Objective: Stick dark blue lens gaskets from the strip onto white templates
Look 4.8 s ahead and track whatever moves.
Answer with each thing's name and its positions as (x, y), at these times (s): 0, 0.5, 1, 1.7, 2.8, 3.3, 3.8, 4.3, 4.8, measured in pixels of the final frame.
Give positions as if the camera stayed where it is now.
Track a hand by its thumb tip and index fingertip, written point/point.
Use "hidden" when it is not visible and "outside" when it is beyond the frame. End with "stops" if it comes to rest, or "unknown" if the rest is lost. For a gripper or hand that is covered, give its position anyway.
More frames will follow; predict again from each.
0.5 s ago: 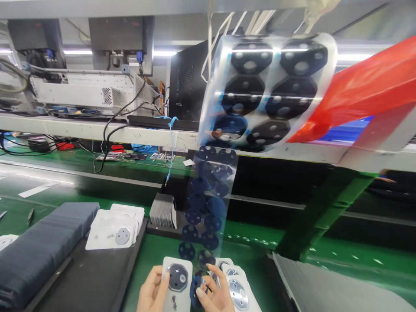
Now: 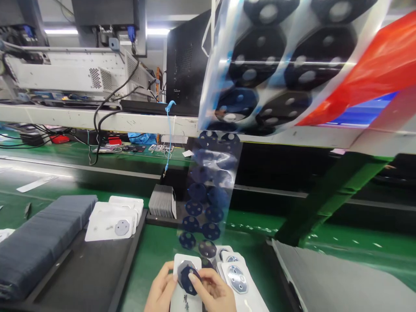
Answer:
white phone back template: (187, 287) (189, 290) (189, 290) (190, 294) (189, 303) (189, 300) (187, 299) (187, 301) (188, 306)
left hand: (180, 272)/(184, 267) (183, 275)/(187, 270) (183, 276)/(188, 270) (182, 274)/(188, 269) (183, 276)/(188, 270) (188, 281)/(188, 270) (188, 280)/(183, 267) (181, 271)/(181, 267) (187, 280)/(185, 278)
right hand: (193, 275)/(195, 278) (191, 274)/(195, 279) (192, 274)/(195, 279) (192, 274)/(195, 279) (192, 274)/(194, 280) (191, 276)/(194, 275) (194, 276)/(197, 255) (197, 273)/(197, 257) (198, 274)/(201, 266)

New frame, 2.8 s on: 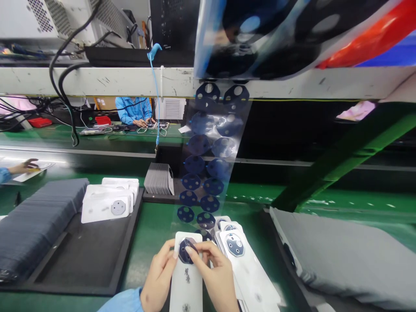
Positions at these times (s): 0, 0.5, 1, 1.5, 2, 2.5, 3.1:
white phone back template: (187, 274) (187, 272) (185, 271) (185, 272) (186, 277) (189, 280) (190, 282)
left hand: (180, 250)/(186, 244) (185, 255)/(185, 244) (185, 254)/(180, 242) (178, 247)/(178, 242) (184, 255)/(183, 251) (188, 260)/(188, 257) (189, 259)/(185, 257)
right hand: (189, 248)/(192, 252) (189, 250)/(192, 248) (191, 250)/(194, 230) (194, 247)/(195, 231) (195, 248)/(199, 239) (194, 248)/(201, 246) (200, 248)/(199, 241)

